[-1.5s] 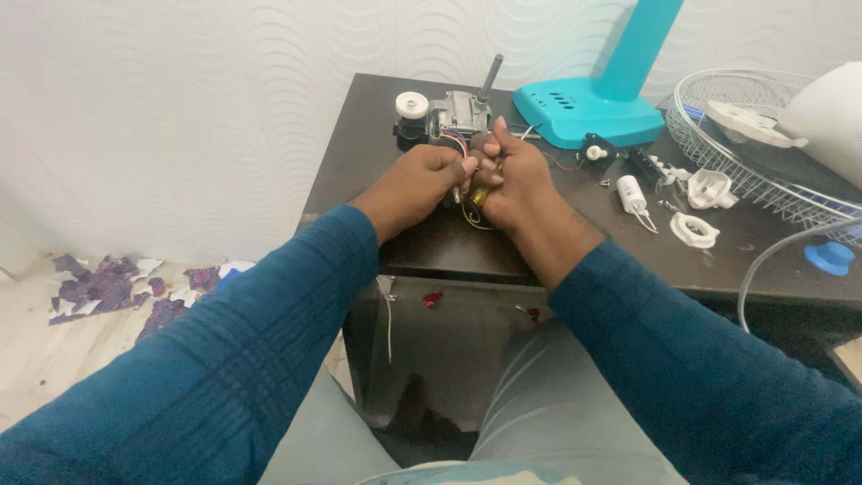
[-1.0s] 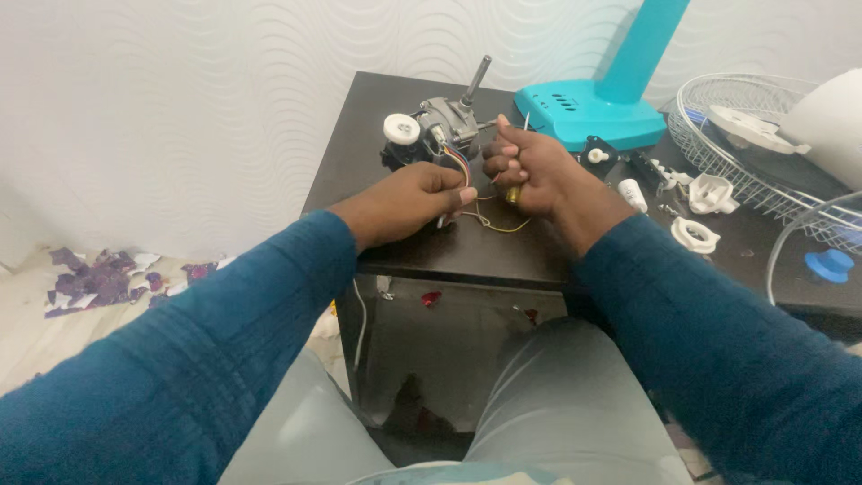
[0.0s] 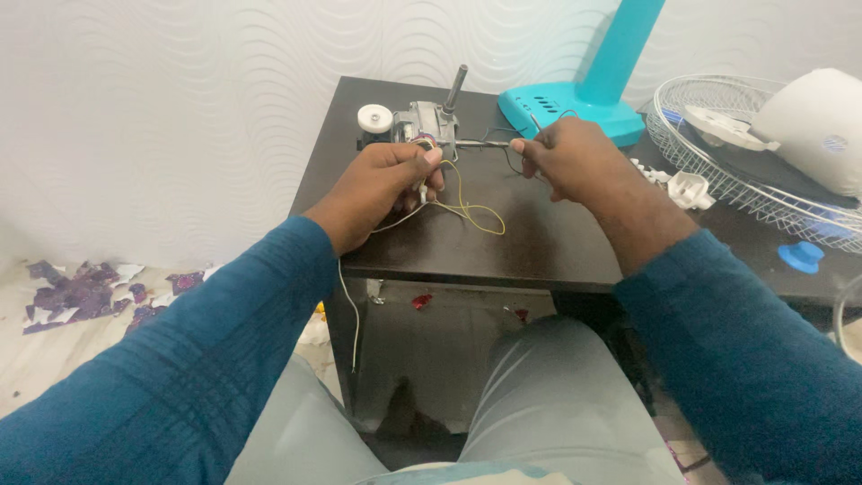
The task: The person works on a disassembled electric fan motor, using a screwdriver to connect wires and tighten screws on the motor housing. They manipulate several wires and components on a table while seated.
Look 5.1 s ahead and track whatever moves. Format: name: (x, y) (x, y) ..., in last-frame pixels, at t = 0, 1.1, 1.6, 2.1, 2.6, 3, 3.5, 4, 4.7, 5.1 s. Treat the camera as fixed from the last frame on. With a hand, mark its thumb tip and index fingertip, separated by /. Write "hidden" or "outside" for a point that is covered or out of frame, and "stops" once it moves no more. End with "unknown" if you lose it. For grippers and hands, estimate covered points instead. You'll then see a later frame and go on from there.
yellow-handled screwdriver: (545, 137) (476, 184) (467, 187) (467, 188) (473, 190) (468, 184) (466, 192) (482, 190) (553, 173) (553, 177)
bunch of loose coloured wires: (467, 206) (445, 199) (440, 203) (441, 203) (452, 201) (446, 201) (451, 201) (456, 195) (508, 180) (497, 197)
left hand: (436, 152)/(436, 187) (427, 147)/(424, 177) (435, 155)/(429, 184) (441, 162)/(432, 194) (448, 168)/(437, 196) (446, 160)/(432, 191) (443, 170)/(438, 198) (442, 170)/(433, 195) (418, 144)/(418, 172) (430, 147)/(413, 179)
right hand: (512, 146)/(531, 174) (470, 123)/(470, 154) (482, 127)/(455, 140) (477, 127)/(457, 154) (479, 120)/(474, 155) (477, 133)/(461, 146) (472, 123)/(473, 155) (480, 127)/(478, 147) (507, 122)/(511, 146) (533, 217)/(539, 204)

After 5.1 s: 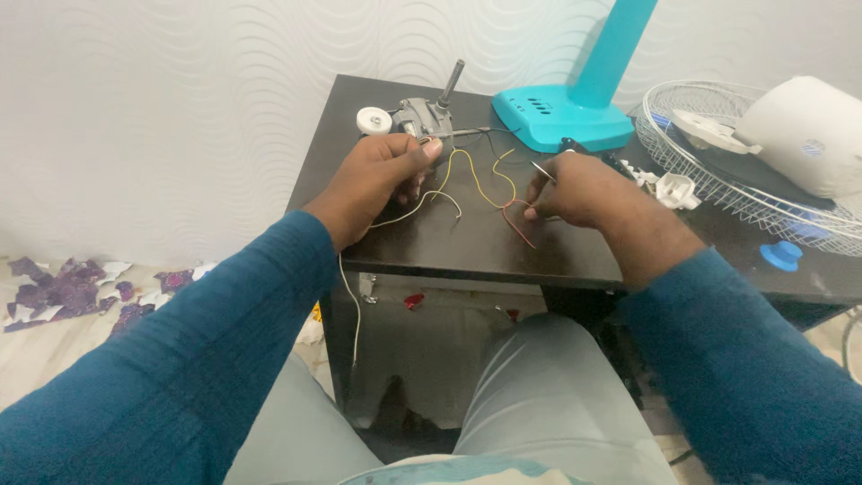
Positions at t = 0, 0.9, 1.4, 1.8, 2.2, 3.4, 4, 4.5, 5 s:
yellow-handled screwdriver: (551, 176) (456, 181) (502, 150) (547, 129) (525, 141) (612, 139) (614, 188) (745, 252) (849, 417)
bunch of loose coloured wires: (496, 195) (432, 201) (470, 158) (502, 149) (491, 152) (558, 102) (560, 145) (702, 180) (857, 343)
left hand: (434, 144)/(416, 176) (421, 130)/(411, 163) (396, 107)/(386, 143) (397, 110)/(387, 147) (396, 110)/(393, 148) (437, 145)/(426, 170) (412, 129)/(378, 159) (447, 165)/(401, 156) (446, 167)/(404, 159)
right hand: (530, 216)/(537, 203) (440, 204)/(446, 192) (484, 169)/(481, 160) (513, 114)/(509, 83) (501, 148)/(473, 133) (582, 93)/(576, 88) (583, 141)/(579, 136) (744, 190)/(740, 178) outside/(858, 361)

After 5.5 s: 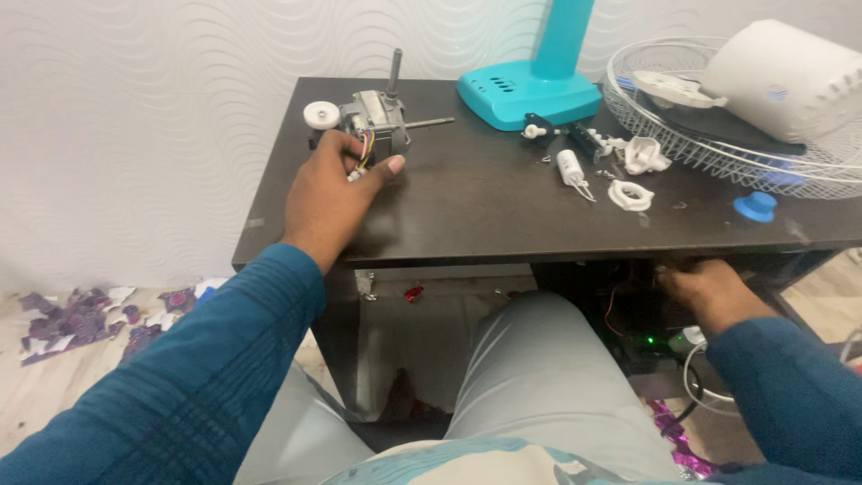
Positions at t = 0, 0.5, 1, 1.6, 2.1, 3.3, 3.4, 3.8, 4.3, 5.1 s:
yellow-handled screwdriver: (717, 312) (642, 280) (645, 293) (649, 308) hidden (668, 325) (665, 314) (657, 288) (551, 308) (443, 138)
bunch of loose coloured wires: (628, 291) (615, 292) (608, 296) (609, 295) (611, 298) (611, 304) (611, 296) hidden hidden hidden
left hand: (400, 162)/(358, 158) (399, 167)/(359, 160) (389, 172)/(357, 162) (387, 173)/(364, 163) (388, 174)/(369, 169) (386, 175)/(370, 175) (386, 174)/(370, 174) (387, 176)/(369, 177) (381, 154)/(370, 166) (375, 159)/(383, 164)
right hand: (664, 276)/(659, 263) (660, 217)/(638, 222) (626, 239)/(630, 223) (649, 266)/(635, 271) (637, 265)/(646, 257) (619, 299)/(631, 295) (628, 273)/(634, 277) (669, 239)/(659, 244) (557, 281)/(544, 283) (420, 121)/(418, 119)

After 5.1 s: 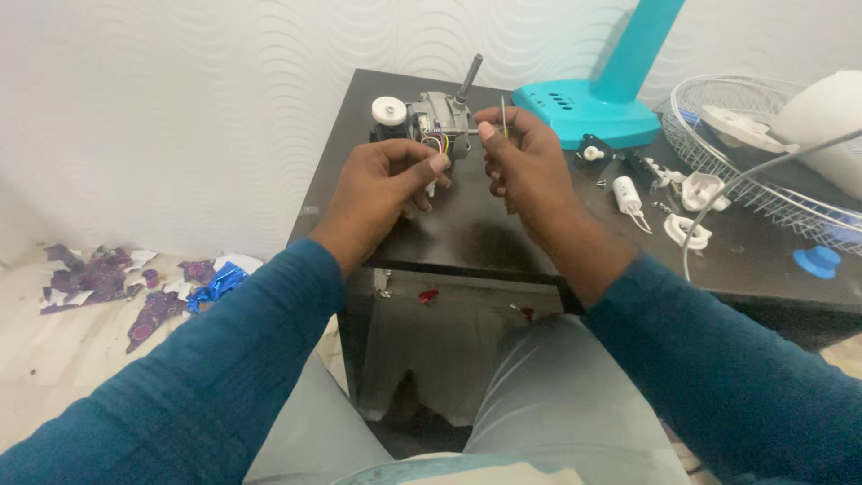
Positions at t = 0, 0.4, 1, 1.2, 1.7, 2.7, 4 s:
yellow-handled screwdriver: (508, 151) (501, 150) (501, 160) (502, 162) (473, 166) stops
left hand: (439, 163)/(443, 169) (406, 137)/(409, 128) (372, 109)/(366, 88) (384, 119)/(382, 99) (397, 125)/(402, 106) (433, 162)/(422, 119) (430, 152)/(418, 120)
right hand: (485, 131)/(480, 128) (488, 142)/(483, 118) (490, 170)/(489, 126) (502, 166)/(505, 148) (469, 139)/(472, 118) (460, 150)/(475, 148) (456, 141)/(465, 138)

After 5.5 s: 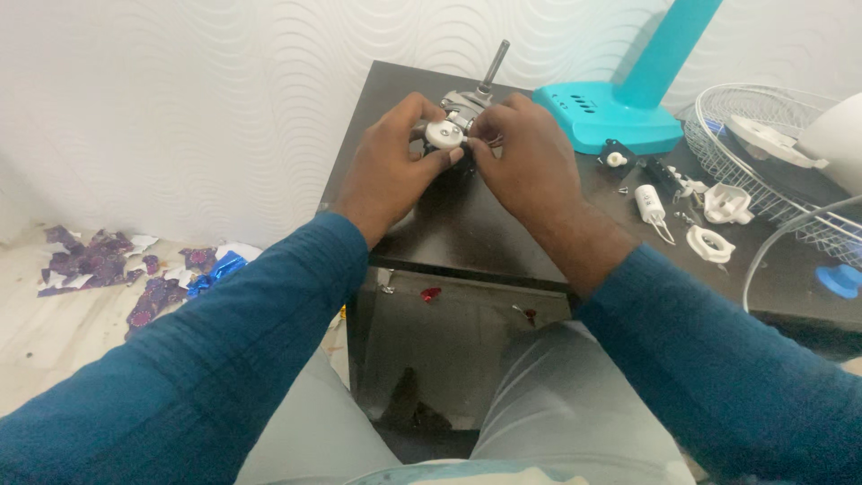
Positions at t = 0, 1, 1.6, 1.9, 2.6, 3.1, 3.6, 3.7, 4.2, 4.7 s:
right hand: (469, 144)/(476, 139) (471, 143)/(482, 137) (474, 159)/(466, 136) (481, 157)/(495, 145) (481, 140)/(487, 108) (467, 138)/(484, 133) (478, 141)/(478, 133) (477, 136)/(488, 126) (470, 144)/(474, 138) (478, 132)/(481, 122)

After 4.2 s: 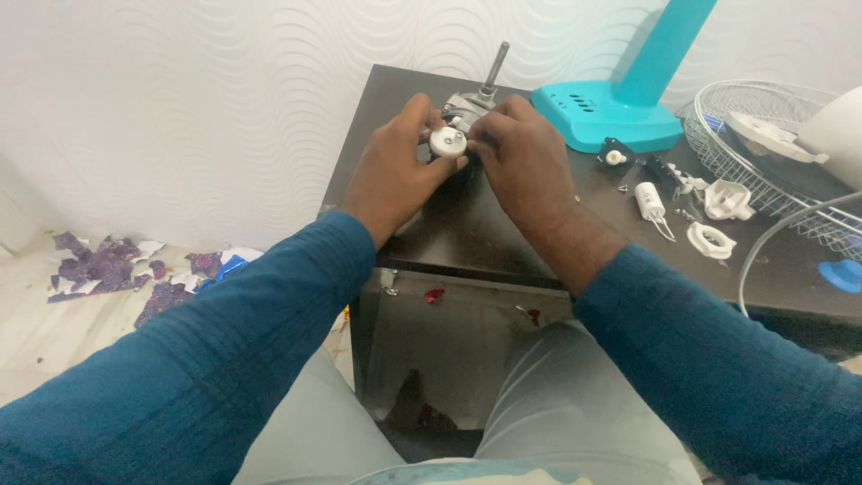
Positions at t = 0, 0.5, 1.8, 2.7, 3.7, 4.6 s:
grey metal fan motor: (461, 128) (460, 130) (460, 127) (462, 127) (482, 133) (477, 121)
yellow-handled screwdriver: hidden hidden hidden hidden (540, 184) (570, 159)
left hand: (465, 155)/(431, 129) (462, 158)/(432, 126) (458, 149)/(426, 131) (464, 153)/(431, 127) (473, 170)/(458, 126) (479, 140)/(452, 97)
right hand: (472, 142)/(475, 136) (480, 130)/(483, 120) (494, 168)/(467, 137) (496, 172)/(474, 130) (548, 194)/(560, 180) (571, 168)/(576, 162)

